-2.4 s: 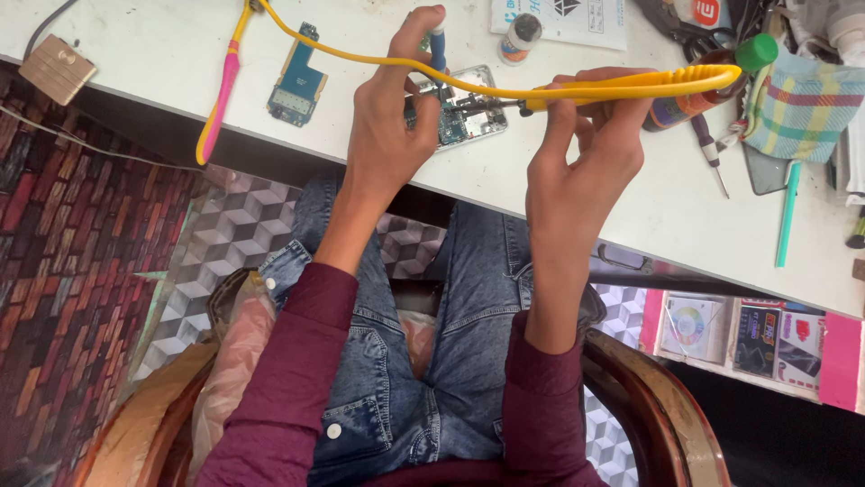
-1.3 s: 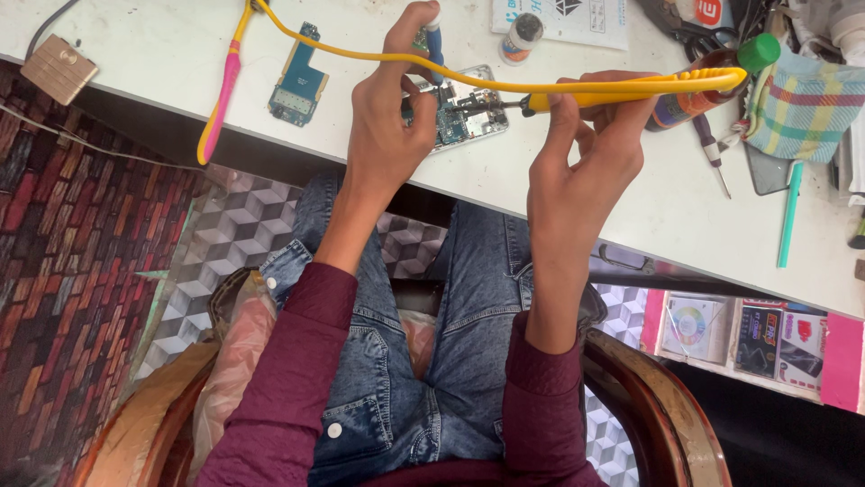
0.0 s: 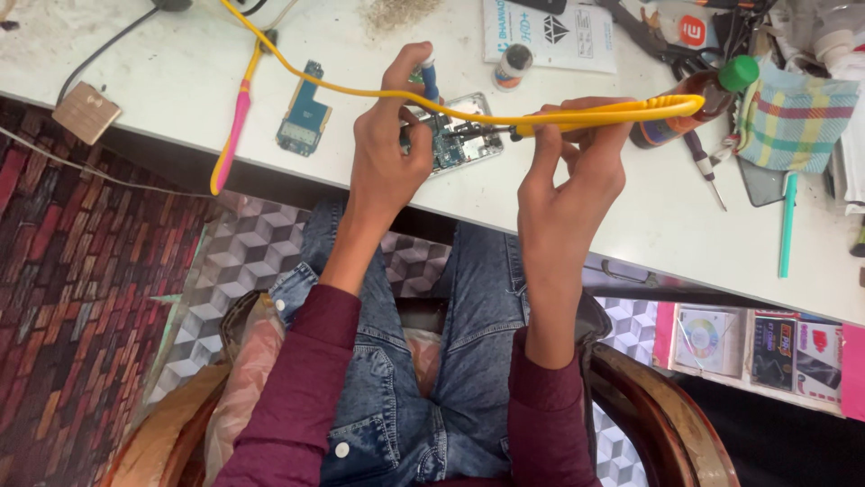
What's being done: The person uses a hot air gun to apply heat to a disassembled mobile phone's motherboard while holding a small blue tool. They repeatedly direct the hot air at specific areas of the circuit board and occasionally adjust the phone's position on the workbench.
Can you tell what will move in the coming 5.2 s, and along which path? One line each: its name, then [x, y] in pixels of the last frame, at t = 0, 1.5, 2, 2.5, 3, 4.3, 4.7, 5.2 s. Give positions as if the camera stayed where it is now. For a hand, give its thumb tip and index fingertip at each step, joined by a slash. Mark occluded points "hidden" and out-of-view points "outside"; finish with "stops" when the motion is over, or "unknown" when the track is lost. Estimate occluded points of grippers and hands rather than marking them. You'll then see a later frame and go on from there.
yellow soldering iron: [574, 120] [583, 123] [579, 123] [582, 125] [576, 120] [596, 131] [604, 131] [610, 133]
left hand: [413, 121]/[421, 64] [408, 119]/[416, 50] [407, 118]/[411, 43] [406, 120]/[412, 48] [402, 121]/[409, 48] [413, 121]/[426, 70] [421, 115]/[429, 74] [418, 121]/[424, 61]
right hand: [550, 123]/[573, 104] [554, 121]/[576, 102] [552, 123]/[575, 103] [552, 124]/[574, 100] [548, 124]/[572, 101] [569, 145]/[596, 116] [576, 146]/[613, 111] [579, 151]/[623, 110]

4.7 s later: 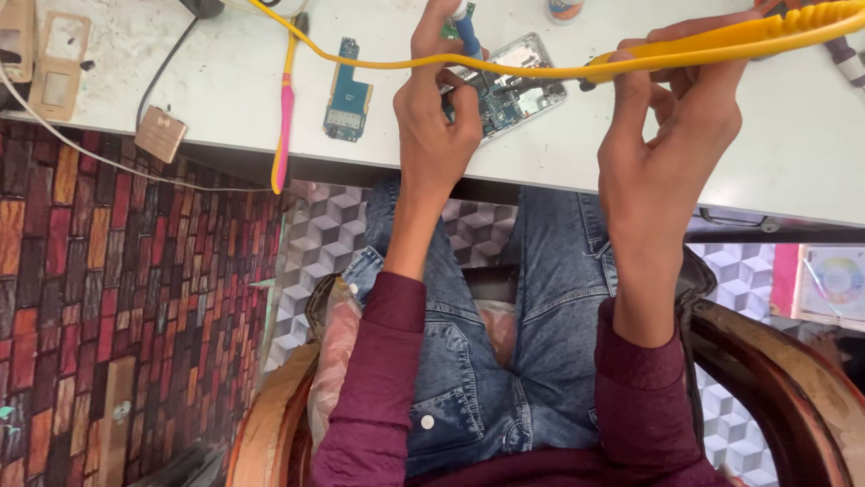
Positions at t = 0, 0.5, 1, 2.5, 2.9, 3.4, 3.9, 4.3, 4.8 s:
yellow soldering iron: [669, 55] [677, 57] [675, 55] [752, 53] [670, 58] [733, 67] [675, 65] stops
left hand: [456, 78]/[457, 31] [454, 85]/[451, 17] [456, 85]/[463, 46] [448, 86]/[446, 6] [449, 82]/[446, 10] [443, 97]/[443, 7] [450, 87]/outside [449, 87]/outside [446, 85]/outside
right hand: [635, 80]/[679, 28] [639, 85]/[692, 24] [637, 83]/[687, 30] [708, 44]/[754, 37] [638, 45]/[675, 35] [690, 50]/[732, 45] [631, 59]/[671, 43] [630, 60]/[670, 44] [626, 56]/[660, 51]

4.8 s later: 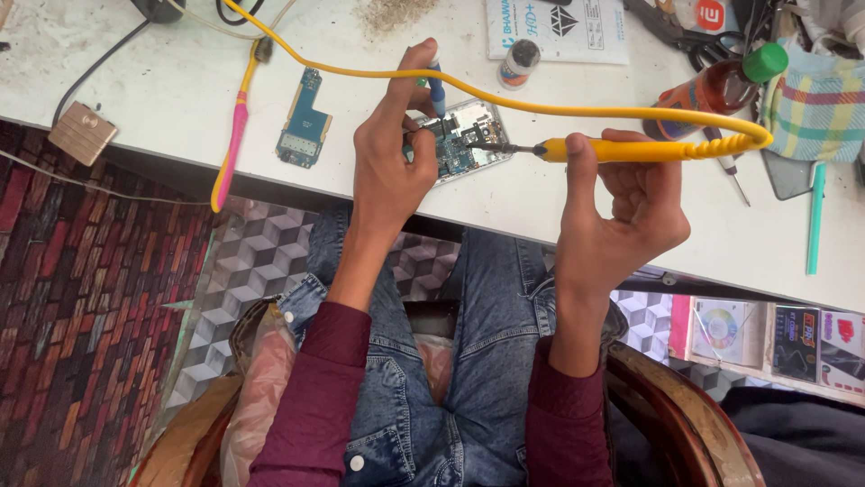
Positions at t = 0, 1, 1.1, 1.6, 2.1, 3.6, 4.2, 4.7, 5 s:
yellow soldering iron: [615, 152] [599, 149] [600, 148] [611, 147] [614, 149] [606, 130] stops
right hand: [580, 137]/[608, 137] [565, 137]/[602, 122] [564, 138]/[597, 126] [574, 136]/[606, 127] [576, 148]/[602, 124] [561, 124]/[585, 115] [566, 123]/[596, 100] [569, 127]/[604, 101] [571, 129]/[605, 104]

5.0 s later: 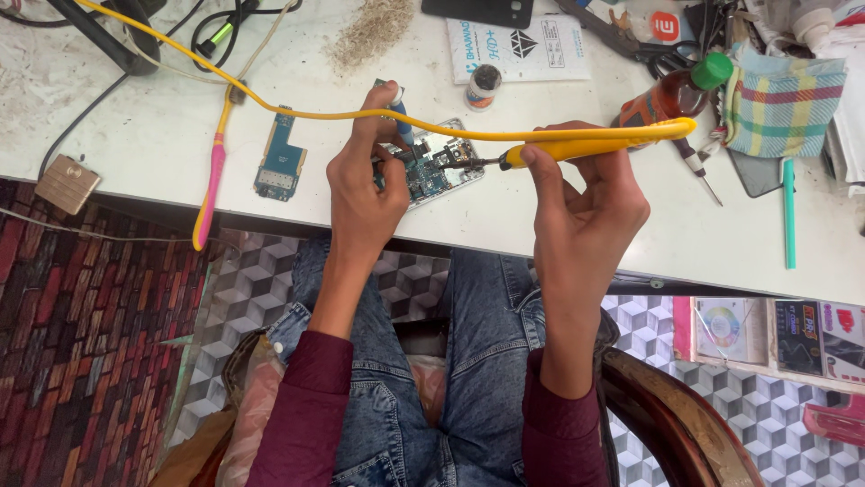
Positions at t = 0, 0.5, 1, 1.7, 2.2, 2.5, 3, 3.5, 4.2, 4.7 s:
yellow soldering iron: [568, 149] [569, 149] [572, 149] [578, 152] [606, 161] [560, 152] [585, 163] [556, 175] [545, 178] [539, 178]
left hand: [384, 162]/[388, 84] [384, 160]/[385, 82] [387, 156]/[395, 89] [389, 160]/[397, 89] [389, 160]/[394, 87] [387, 163]/[392, 90] [384, 167]/[390, 96] [373, 156]/[388, 93] [371, 154]/[382, 98] [372, 154]/[383, 103]
right hand: [532, 150]/[561, 124] [535, 149]/[565, 125] [536, 151]/[568, 124] [538, 147]/[563, 129] [571, 143]/[606, 131] [531, 145]/[558, 129] [555, 150]/[587, 140] [522, 160]/[551, 152] [504, 162]/[532, 154] [500, 165]/[526, 154]

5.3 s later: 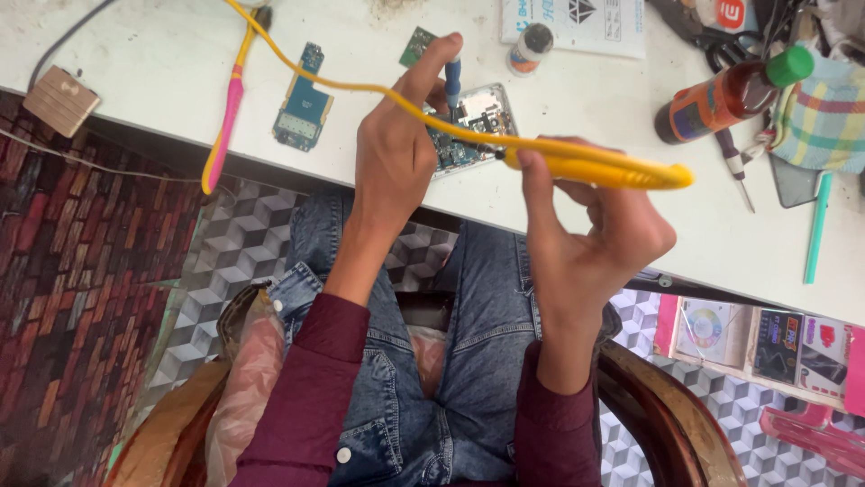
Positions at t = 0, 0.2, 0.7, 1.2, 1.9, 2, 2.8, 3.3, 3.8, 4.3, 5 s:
yellow soldering iron: [574, 165] [566, 180] [567, 178] [568, 164] [589, 154] [594, 155] [583, 157] [585, 154] [597, 149] [606, 149] [583, 144]
disassembled phone with exposed motherboard: [466, 130] [467, 124] [468, 114] [479, 110] [480, 108] [482, 112] [480, 125] [479, 126] [477, 118] stops
left hand: [422, 105]/[452, 36] [429, 107]/[443, 39] [418, 109]/[444, 27] [427, 107]/[457, 26] [429, 104]/[456, 32] [426, 110]/[452, 39] [428, 115]/[452, 52] [428, 120]/[452, 56] [417, 113]/[440, 39] [416, 105]/[441, 31] [426, 114]/[449, 44]
right hand: [530, 150]/[552, 142] [526, 166]/[543, 151] [531, 176]/[546, 152] [538, 158]/[553, 130] [557, 156]/[569, 129] [559, 155]/[574, 125] [557, 150]/[564, 136] [560, 145]/[556, 132] [566, 142]/[574, 127] [573, 137]/[579, 124] [556, 138]/[567, 122]

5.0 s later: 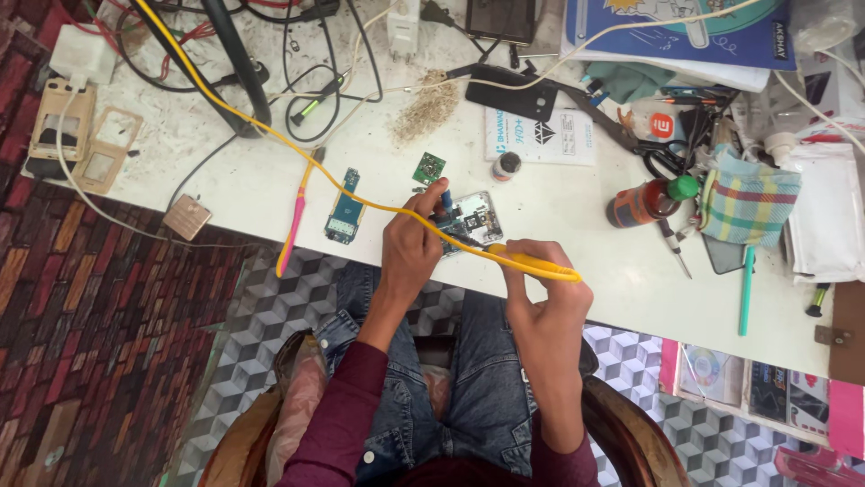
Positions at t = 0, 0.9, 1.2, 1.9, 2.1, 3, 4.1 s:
yellow soldering iron: [524, 261] [517, 244] [520, 249] [548, 248] [567, 246] [600, 209] [555, 246]
small blue screwdriver: [446, 199] [445, 200] [446, 200] [438, 192] [439, 194] [398, 241] [388, 242]
disassembled phone with exposed motherboard: [464, 223] [462, 223] [463, 222] [458, 228] [458, 227] [460, 241] [452, 235]
left hand: [427, 220]/[442, 179] [427, 221]/[438, 180] [429, 224]/[441, 181] [419, 220]/[431, 172] [420, 220]/[431, 171] [406, 240]/[397, 228] [394, 241]/[387, 232]
right hand: [507, 257]/[514, 246] [500, 243]/[505, 234] [500, 245]/[507, 234] [525, 246]/[536, 233] [544, 245]/[554, 231] [581, 199]/[589, 194] [533, 237]/[542, 233]

